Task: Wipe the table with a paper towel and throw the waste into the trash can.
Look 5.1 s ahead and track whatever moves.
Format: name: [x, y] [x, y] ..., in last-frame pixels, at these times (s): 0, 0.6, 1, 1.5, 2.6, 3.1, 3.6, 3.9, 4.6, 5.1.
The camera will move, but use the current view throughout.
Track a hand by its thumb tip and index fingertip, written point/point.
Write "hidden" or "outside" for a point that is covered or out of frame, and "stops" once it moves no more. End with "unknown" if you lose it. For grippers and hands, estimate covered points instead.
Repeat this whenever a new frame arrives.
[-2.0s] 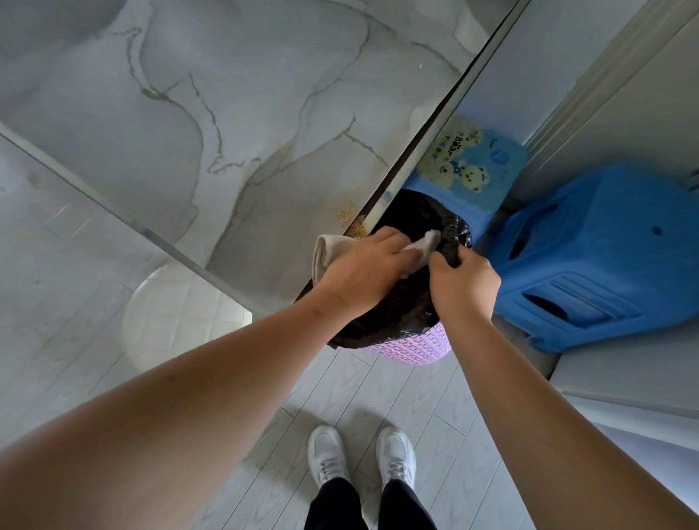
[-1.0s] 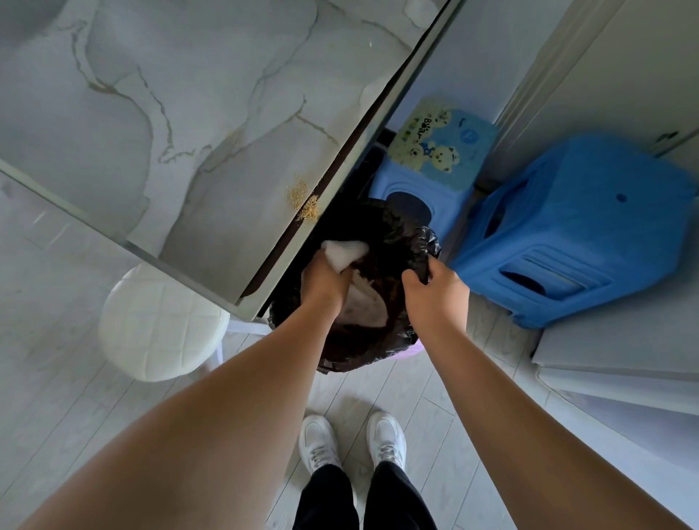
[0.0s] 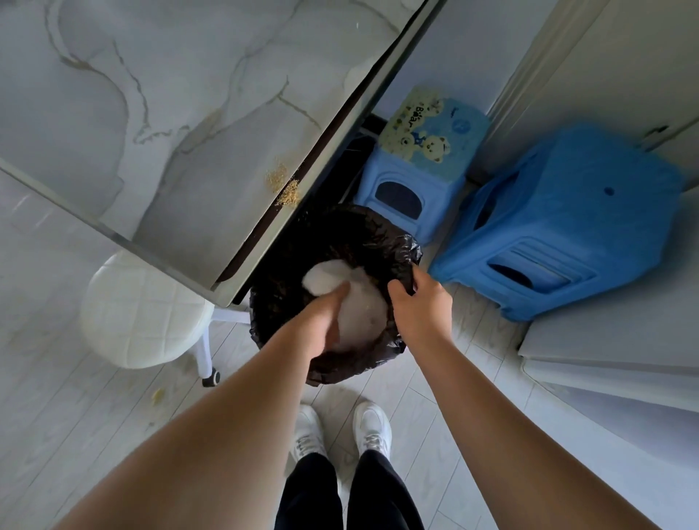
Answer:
white paper towel: [352, 299] [350, 283] [326, 211] [187, 107] [272, 182] [263, 170] [277, 183] [236, 147] [269, 174] [262, 180]
pink trash can with black liner: [336, 294] [354, 289] [347, 274] [338, 238] [331, 238] [331, 243] [331, 246] [337, 249] [343, 251] [358, 248]
marble-patterned table mat: [158, 49] [158, 49] [158, 49] [158, 49] [158, 49] [158, 49] [158, 49] [156, 33] [153, 33] [158, 37]
left hand: [352, 299]/[343, 305] [349, 272]/[344, 279] [293, 162]/[304, 170] [166, 100]/[179, 101] [268, 219]/[276, 195] [261, 206]/[264, 185] [249, 210]/[264, 200] [200, 178]/[228, 165] [246, 205]/[266, 199] [296, 208]/[279, 192]
right hand: [397, 281]/[392, 285] [414, 285]/[411, 293] [418, 258]/[417, 268] [407, 228]/[403, 239] [391, 229]/[387, 238] [394, 237]/[394, 251] [394, 238]/[397, 253] [403, 239]/[399, 250] stops

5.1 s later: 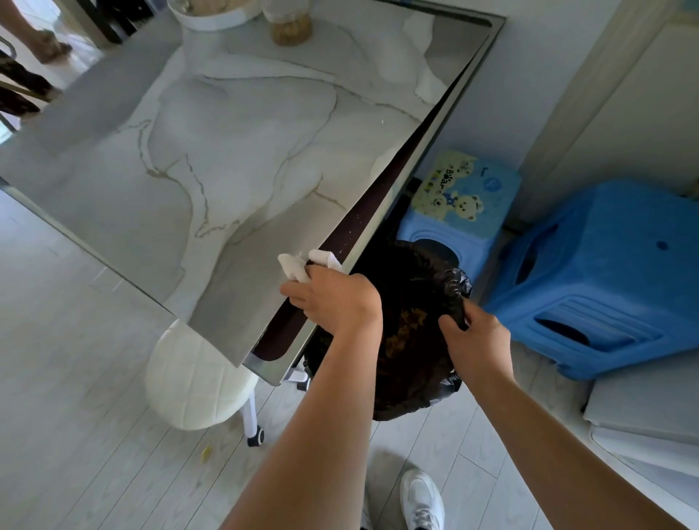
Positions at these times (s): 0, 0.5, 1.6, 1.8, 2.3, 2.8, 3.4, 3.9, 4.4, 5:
white paper towel: [309, 264] [337, 210] [404, 356] [415, 355] [409, 360] [422, 363] [434, 366] [432, 350] [440, 355] [431, 351]
pink trash can with black liner: [399, 328] [390, 326] [446, 364] [449, 369] [443, 373] [455, 357] stops
marble-patterned table mat: [227, 153] [232, 145] [240, 169] [240, 169] hidden hidden hidden hidden hidden hidden
left hand: [340, 288]/[324, 274] [327, 226]/[336, 216] [385, 331]/[385, 346] [407, 348]/[410, 350] [402, 361]/[411, 361] [412, 356]/[424, 355] [418, 347]/[429, 349] [422, 345]/[435, 349] [427, 352]/[444, 356] [420, 343]/[431, 345]
right hand: [446, 315]/[444, 324] [444, 309]/[440, 317] [492, 382]/[495, 374] [490, 399]/[493, 399] [475, 403]/[474, 407] [476, 377]/[479, 377] [451, 356]/[445, 367] [449, 346]/[444, 342] [461, 354]/[442, 353] [467, 376]/[453, 380]

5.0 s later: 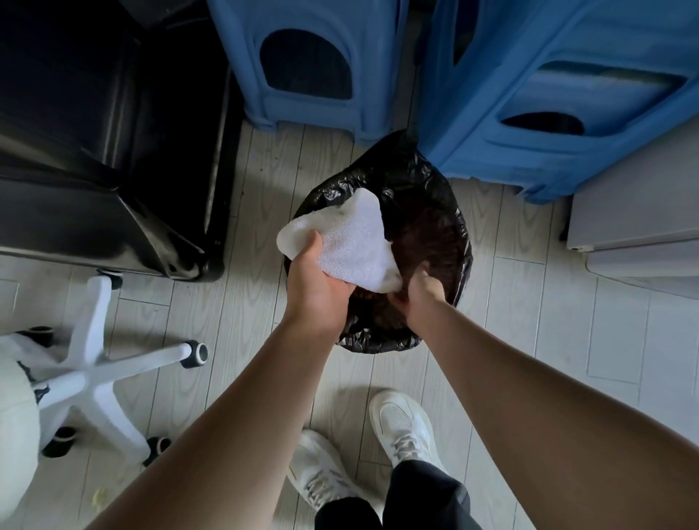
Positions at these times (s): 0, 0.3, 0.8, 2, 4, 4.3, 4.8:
white paper towel: [347, 243] [348, 245] [331, 223] [395, 231] [397, 202] [379, 171] [320, 210]
left hand: [316, 237]/[341, 232] [333, 240]/[348, 234] [342, 230]/[368, 223] [405, 261]/[396, 265] [371, 206]/[390, 208] [361, 221]/[408, 197] [277, 169]/[319, 151]
right hand: [416, 258]/[397, 272] [384, 282]/[375, 274] [348, 205]/[347, 178] [402, 210]/[386, 250] [457, 110]/[470, 149] [414, 154]/[413, 181] [425, 175]/[414, 179]

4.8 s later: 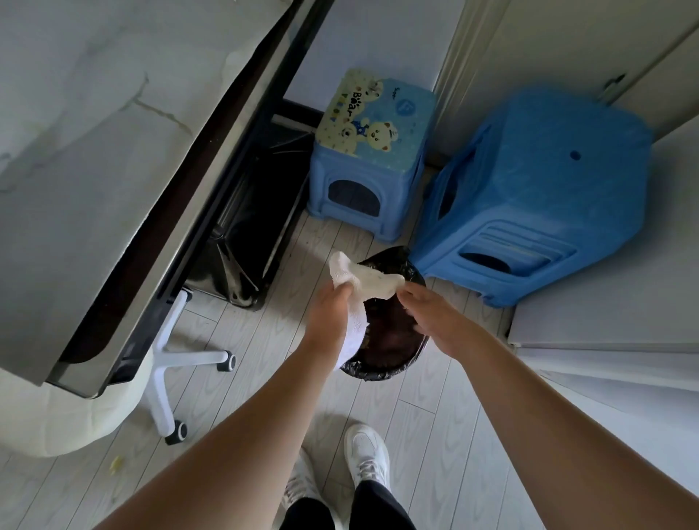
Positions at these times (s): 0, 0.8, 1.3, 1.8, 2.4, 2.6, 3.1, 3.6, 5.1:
white paper towel: [358, 293] [394, 272] [389, 301] [374, 325] [412, 303] [474, 259] hidden hidden hidden
left hand: [353, 282]/[364, 276] [400, 280]/[396, 280] [341, 287]/[344, 284] [340, 294]/[331, 303] [366, 250]/[356, 288] [392, 208]/[380, 258] unknown
right hand: [398, 288]/[397, 286] [397, 295]/[385, 292] [436, 294]/[436, 294] [429, 316]/[426, 316] [476, 264]/[470, 264] [580, 213]/[556, 238] unknown

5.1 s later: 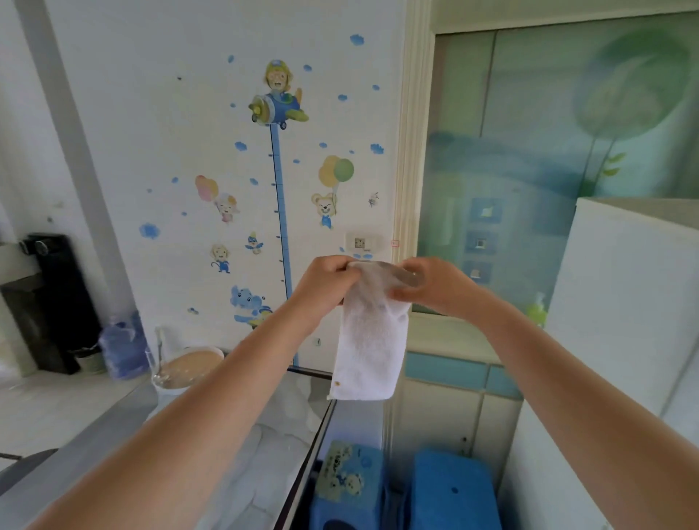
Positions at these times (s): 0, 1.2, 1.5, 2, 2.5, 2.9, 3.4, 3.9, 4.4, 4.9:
white paper towel: [372, 330] [388, 347] [394, 327] [385, 298] [357, 316] [322, 337] [293, 418] [296, 396] [307, 369] [315, 378]
left hand: [356, 272]/[371, 271] [374, 323]/[380, 318] [359, 302]/[353, 298] [355, 261]/[357, 261] [317, 280]/[321, 281] [301, 332]/[313, 332] [268, 408]/[279, 415] [276, 384]/[282, 390] [294, 358]/[295, 361] [272, 369]/[270, 369]
right hand: [385, 293]/[390, 279] [401, 311]/[409, 283] [413, 288]/[407, 281] [424, 261]/[431, 247] [381, 284]/[371, 285] [349, 302]/[344, 311] [310, 398]/[309, 412] [308, 383]/[307, 383] [318, 364]/[317, 364] [318, 376]/[321, 377]

